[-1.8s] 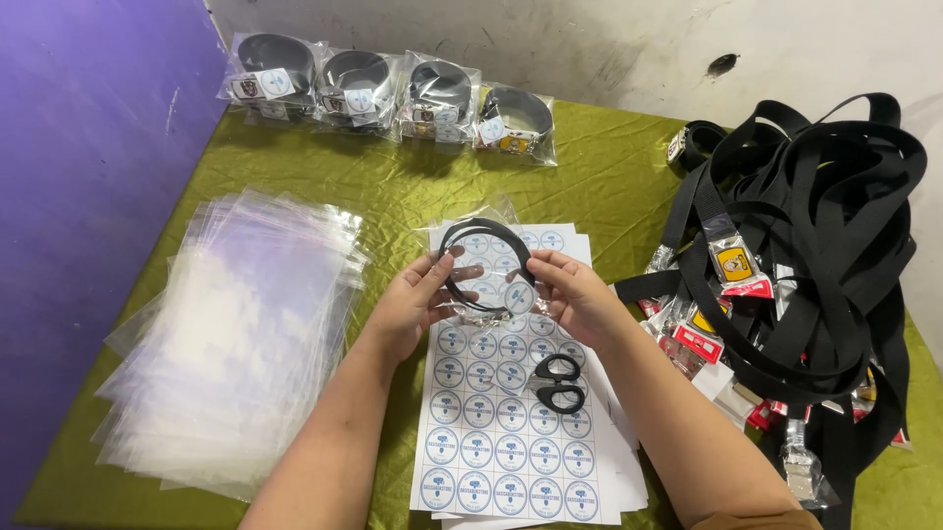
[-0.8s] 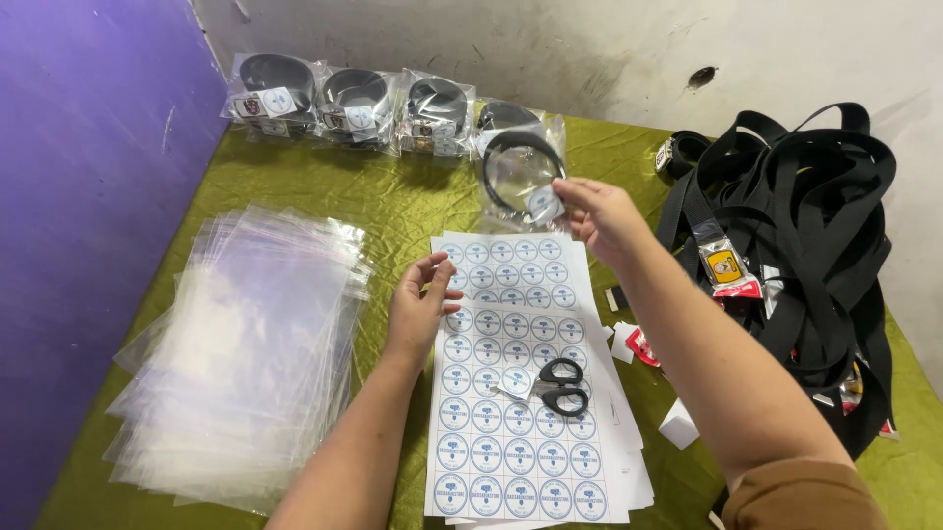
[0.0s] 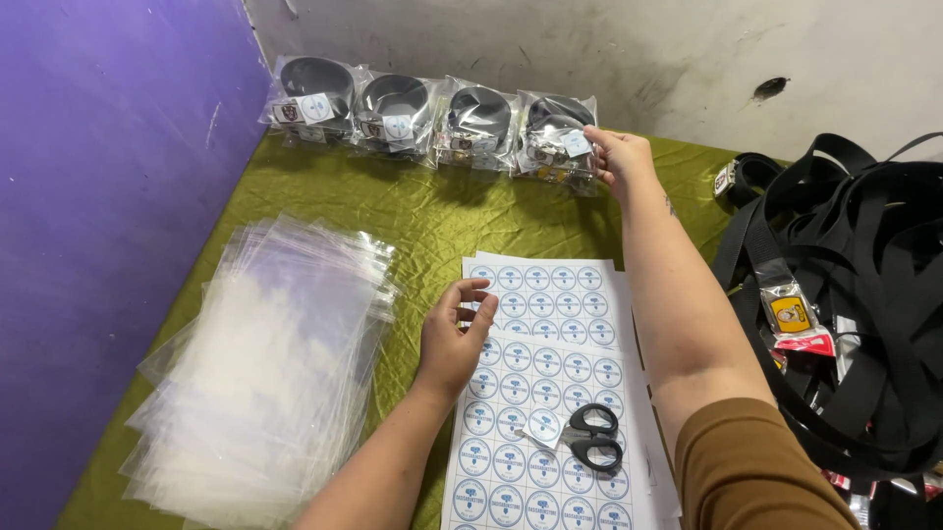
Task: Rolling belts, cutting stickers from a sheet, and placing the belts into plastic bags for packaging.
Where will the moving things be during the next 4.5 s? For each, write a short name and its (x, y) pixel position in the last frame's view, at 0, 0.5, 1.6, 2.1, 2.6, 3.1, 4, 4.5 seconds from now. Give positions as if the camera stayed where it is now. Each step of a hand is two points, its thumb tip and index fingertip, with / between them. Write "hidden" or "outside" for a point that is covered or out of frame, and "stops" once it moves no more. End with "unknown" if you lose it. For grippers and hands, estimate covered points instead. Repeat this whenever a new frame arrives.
black belt with yellow buckle and red tag: (784, 302) (784, 302) (784, 302) (784, 302) (784, 302) (779, 244) (639, 284) (613, 286)
left hand: (494, 299)/(489, 288) (493, 303)/(491, 293) (497, 304)/(496, 295) (499, 307)/(496, 298) (496, 314)/(497, 305) (504, 323)/(506, 312) (525, 334)/(530, 329) (460, 302)/(467, 304)
right hand: (582, 129)/(592, 137) (560, 113)/(566, 90) (522, 123)/(533, 94) (585, 74)/(602, 11) (819, 270)/(803, 231) (783, 261)/(793, 242) (590, 312)/(594, 301) (715, 261)/(706, 258)

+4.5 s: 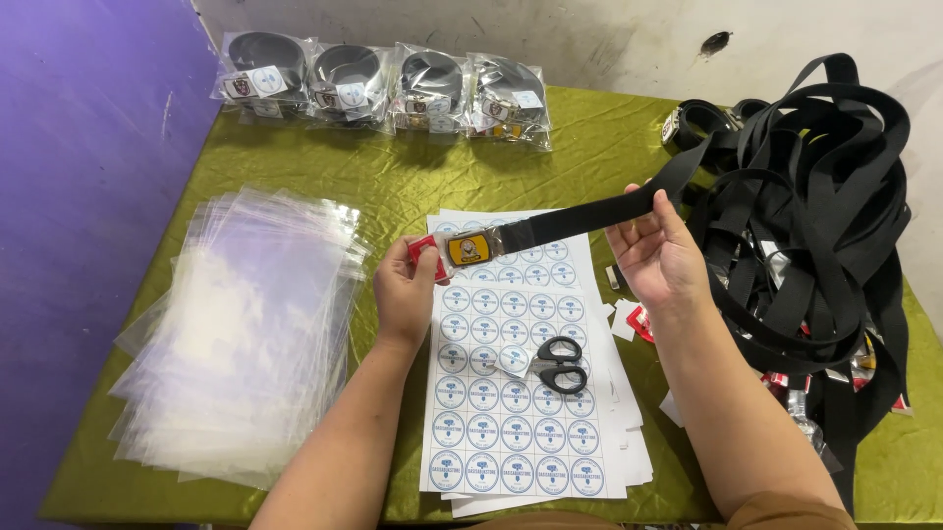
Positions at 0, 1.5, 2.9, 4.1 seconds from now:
black belt with yellow buckle and red tag: (567, 222) (549, 286) (560, 265) (501, 262)
left hand: (430, 253)/(437, 255) (519, 327)/(512, 325) (500, 314)/(503, 304) (467, 284)/(468, 293)
right hand: (658, 193)/(650, 191) (592, 225)/(575, 223) (721, 178)/(702, 156) (651, 199)/(641, 200)

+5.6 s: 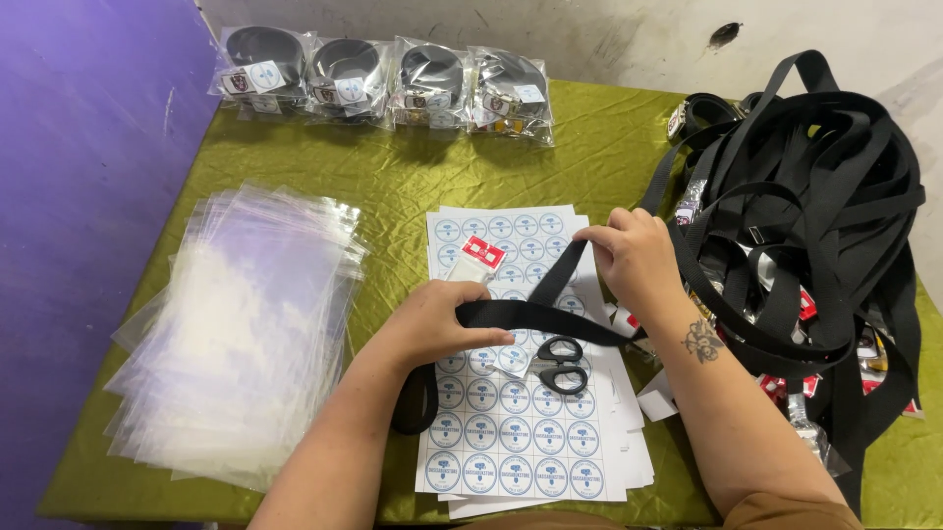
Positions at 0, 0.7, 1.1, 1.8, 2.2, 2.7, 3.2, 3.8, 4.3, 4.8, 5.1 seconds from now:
black belt with yellow buckle and red tag: (528, 314) (529, 274) (499, 297) (499, 285) (502, 277) (510, 270) (522, 272) (500, 274) (528, 270) (507, 268) (508, 270)
left hand: (510, 336)/(485, 318) (501, 327)/(503, 316) (450, 295)/(440, 274) (416, 278)/(408, 271) (420, 271)/(416, 247) (416, 268)/(412, 236) (419, 269)/(411, 229) (422, 268)/(416, 227) (411, 256)/(403, 212) (439, 273)/(435, 230) (445, 277)/(441, 234)
right hand: (596, 236)/(583, 241) (548, 280)/(556, 241) (523, 346)/(524, 311) (563, 281)/(546, 274) (555, 291)/(546, 293) (532, 325)/(521, 314) (520, 301)/(519, 283) (516, 331)/(507, 319) (574, 274)/(556, 270) (544, 287)/(532, 287) (512, 299)/(502, 288)

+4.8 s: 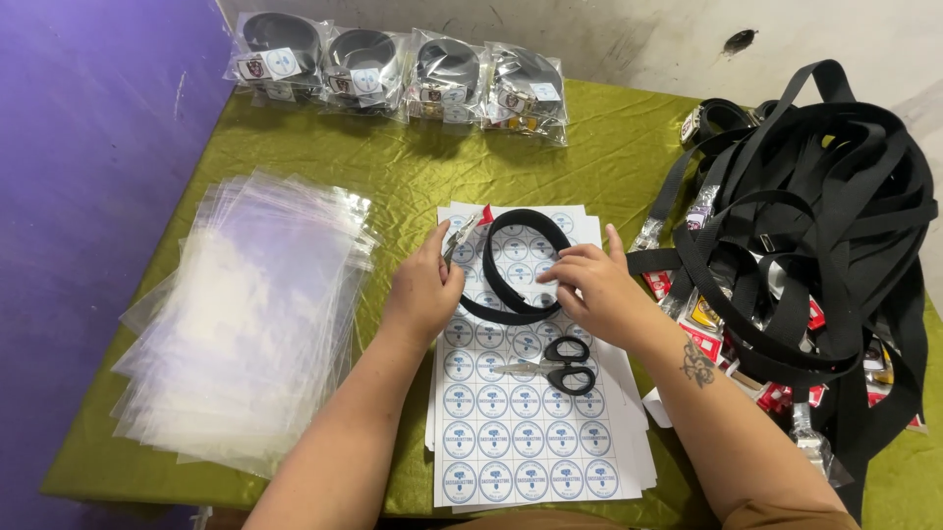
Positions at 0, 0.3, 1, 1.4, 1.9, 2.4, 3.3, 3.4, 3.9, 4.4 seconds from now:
left hand: (451, 269)/(448, 225) (457, 273)/(454, 230) (417, 243)/(412, 199) (464, 274)/(462, 218) (442, 259)/(433, 210) (466, 280)/(465, 225) (412, 238)/(411, 206) (402, 233)/(399, 199) (463, 255)/(449, 234) (477, 268)/(465, 242)
right hand: (555, 287)/(543, 287) (522, 297)/(513, 286) (541, 302)/(536, 296) (575, 281)/(560, 276) (538, 318)/(532, 307) (568, 263)/(554, 244) (532, 308)/(530, 297) (543, 303)/(541, 295) (551, 274)/(565, 242) (514, 321)/(509, 299)

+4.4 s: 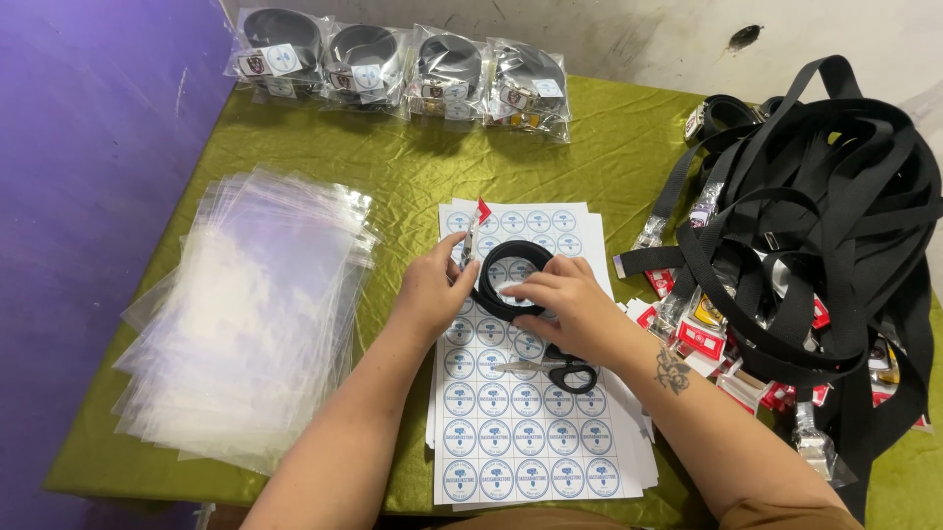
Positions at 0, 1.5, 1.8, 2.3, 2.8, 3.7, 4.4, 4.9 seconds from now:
black belt with yellow buckle and red tag: (513, 277) (524, 255) (527, 265) (521, 268) (521, 263) (510, 254) (519, 252) (521, 249)
clear plastic bag: hidden hidden hidden hidden hidden hidden (247, 301) (261, 286)
left hand: (478, 266)/(466, 239) (498, 298)/(498, 260) (473, 286)/(472, 265) (485, 293)/(488, 247) (471, 285)/(498, 251) (478, 285)/(487, 253) (310, 259)/(269, 234) (294, 257)/(290, 255)
right hand: (515, 319)/(510, 297) (521, 312)/(515, 282) (525, 307)/(519, 291) (566, 287)/(552, 287) (539, 301)/(553, 280) (523, 292)/(530, 272) (519, 297)/(540, 272) (533, 284)/(543, 271)

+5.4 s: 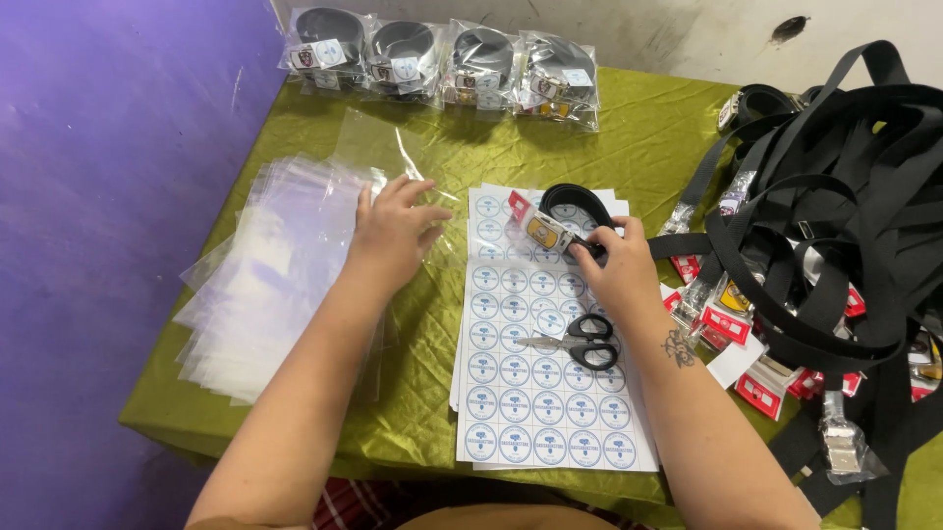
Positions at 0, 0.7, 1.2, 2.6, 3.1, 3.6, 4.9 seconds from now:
black belt with yellow buckle and red tag: (570, 221) (569, 221) (569, 221) (584, 196) (533, 238) (542, 235) (535, 233)
clear plastic bag: (390, 184) (436, 215) (437, 182) (460, 162) (450, 155) (469, 150) (436, 157)
left hand: (438, 231)/(448, 219) (480, 246)/(481, 241) (474, 231)/(483, 215) (458, 228)/(458, 198) (467, 226)/(469, 188) (484, 237)/(502, 201) (527, 263)/(547, 236)
right hand: (577, 248)/(590, 246) (571, 255)/(588, 248) (565, 254)/(585, 249) (582, 231)/(595, 244) (536, 253)/(549, 271) (564, 234)/(567, 255) (539, 244)/(550, 266)

